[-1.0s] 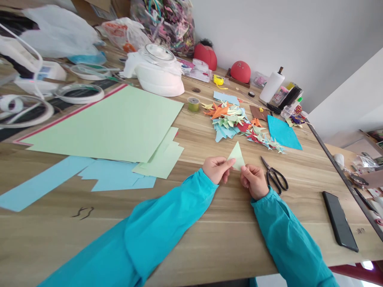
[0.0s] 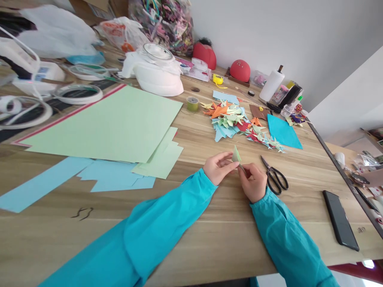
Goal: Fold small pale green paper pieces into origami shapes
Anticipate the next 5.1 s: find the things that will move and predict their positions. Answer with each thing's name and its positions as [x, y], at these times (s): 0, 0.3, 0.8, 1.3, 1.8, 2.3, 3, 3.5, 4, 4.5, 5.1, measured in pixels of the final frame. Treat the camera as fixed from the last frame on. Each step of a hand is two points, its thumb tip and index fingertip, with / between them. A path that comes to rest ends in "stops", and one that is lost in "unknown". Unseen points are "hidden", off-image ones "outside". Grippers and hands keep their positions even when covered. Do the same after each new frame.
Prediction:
small folded pale green paper: [237, 156] [237, 158] [236, 159] [240, 170] [240, 168] [239, 164] [240, 164] [244, 170] [242, 176] [243, 176] [242, 179]
left hand: [239, 164]/[234, 153] [239, 162]/[235, 154] [238, 161]/[236, 152] [244, 171]/[243, 161] [244, 168]/[242, 160] [240, 169]/[242, 159] [239, 169]/[241, 158] [242, 170]/[241, 156] [240, 165]/[244, 164] [244, 170]/[246, 166] [244, 169]/[247, 168]
right hand: [240, 169]/[239, 171] [237, 170]/[237, 170] [241, 167]/[238, 170] [243, 164]/[242, 170] [244, 162]/[242, 167] [242, 166]/[242, 164] [241, 167]/[241, 163] [241, 170]/[240, 165] [240, 171]/[243, 161] [238, 171]/[244, 160] [235, 173]/[240, 164]

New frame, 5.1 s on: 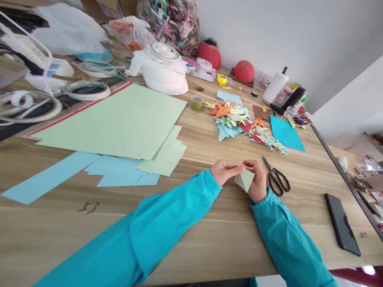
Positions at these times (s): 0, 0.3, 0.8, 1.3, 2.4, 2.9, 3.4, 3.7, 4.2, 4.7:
small folded pale green paper: [245, 179] [244, 177] [242, 169] [244, 164] [240, 170] [239, 173] [240, 171] [240, 177] [243, 171] [244, 171]
left hand: [247, 169]/[250, 168] [246, 168]/[249, 167] [240, 161]/[244, 159] [244, 165]/[243, 159] [244, 166]/[241, 165] [243, 162]/[241, 164] [243, 164]/[242, 163] [245, 169]/[243, 170] [243, 169]/[239, 168] [244, 168]/[240, 167]
right hand: [238, 173]/[243, 164] [238, 172]/[244, 163] [252, 166]/[244, 161] [242, 168]/[245, 162] [244, 168]/[243, 169] [246, 167]/[244, 173] [247, 165]/[245, 172] [244, 167]/[243, 167] [248, 163]/[247, 164] [244, 167]/[247, 166]

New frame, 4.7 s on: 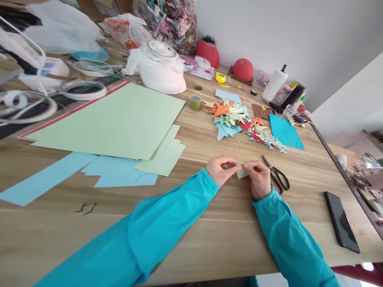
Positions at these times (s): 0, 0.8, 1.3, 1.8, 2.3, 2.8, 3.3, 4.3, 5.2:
small folded pale green paper: [243, 170] [243, 167] [240, 169] [242, 174] [242, 161] [239, 157] [239, 157] [234, 170] [232, 172]
left hand: [243, 167]/[239, 166] [243, 176]/[238, 177] [245, 172]/[241, 175] [244, 178]/[241, 180] [244, 169]/[235, 172] [244, 165]/[233, 169] [243, 166]/[233, 169] [240, 161]/[238, 166] [239, 161]/[237, 166]
right hand: [243, 166]/[246, 165] [245, 164]/[245, 166] [241, 168]/[242, 169] [247, 163]/[246, 170] [253, 159]/[247, 162] [244, 164]/[243, 163] [245, 163]/[243, 167] [242, 166]/[239, 174] [239, 168]/[237, 178]

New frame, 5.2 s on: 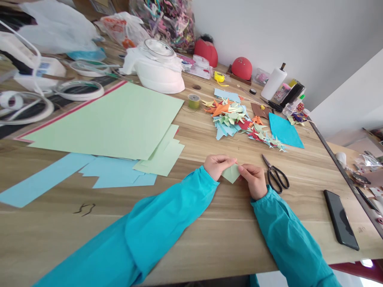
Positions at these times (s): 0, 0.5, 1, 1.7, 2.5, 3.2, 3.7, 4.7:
small folded pale green paper: [232, 171] [232, 177] [232, 176] [236, 169] [239, 164] [240, 159] stops
left hand: [238, 160]/[237, 165] [242, 164]/[234, 170] [242, 164]/[237, 167] [240, 160]/[238, 164] [237, 154]/[227, 167] [242, 170]/[241, 159] [242, 169]/[239, 157] [242, 167]/[238, 155]
right hand: [238, 167]/[237, 177] [238, 168]/[239, 178] [238, 167]/[241, 182] [242, 164]/[238, 170] [247, 161]/[243, 161] [250, 160]/[243, 161] [251, 159]/[243, 164] [247, 161]/[241, 160]

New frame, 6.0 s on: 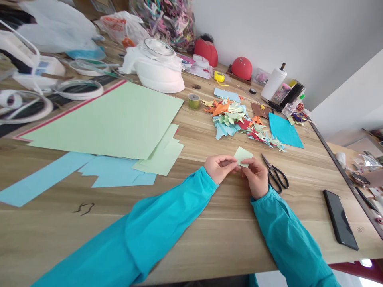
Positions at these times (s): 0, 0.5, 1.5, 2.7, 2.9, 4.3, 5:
left hand: [242, 163]/[236, 161] [241, 160]/[236, 165] [235, 159]/[230, 157] [237, 162]/[233, 156] [236, 161]/[232, 155] [238, 163]/[232, 155] [241, 161]/[236, 161]
right hand: [241, 166]/[242, 164] [243, 167]/[243, 161] [237, 166]/[237, 159] [241, 155]/[242, 156] [240, 152]/[241, 154] [242, 151]/[246, 151] [237, 155]/[242, 152]

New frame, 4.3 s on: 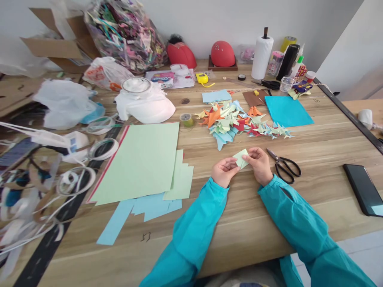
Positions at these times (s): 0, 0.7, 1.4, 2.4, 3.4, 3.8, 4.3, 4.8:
left hand: [243, 168]/[237, 160] [245, 166]/[241, 164] [245, 166]/[243, 165] [244, 164]/[245, 168] [247, 171]/[247, 169] [244, 175]/[247, 167] [245, 166]/[244, 168] [245, 168]/[244, 171]
right hand: [243, 156]/[249, 152] [239, 162]/[244, 155] [242, 159]/[244, 161] [243, 157]/[244, 160] [243, 155]/[245, 159] [243, 156]/[245, 159] [241, 158]/[243, 162] [239, 162]/[248, 168]

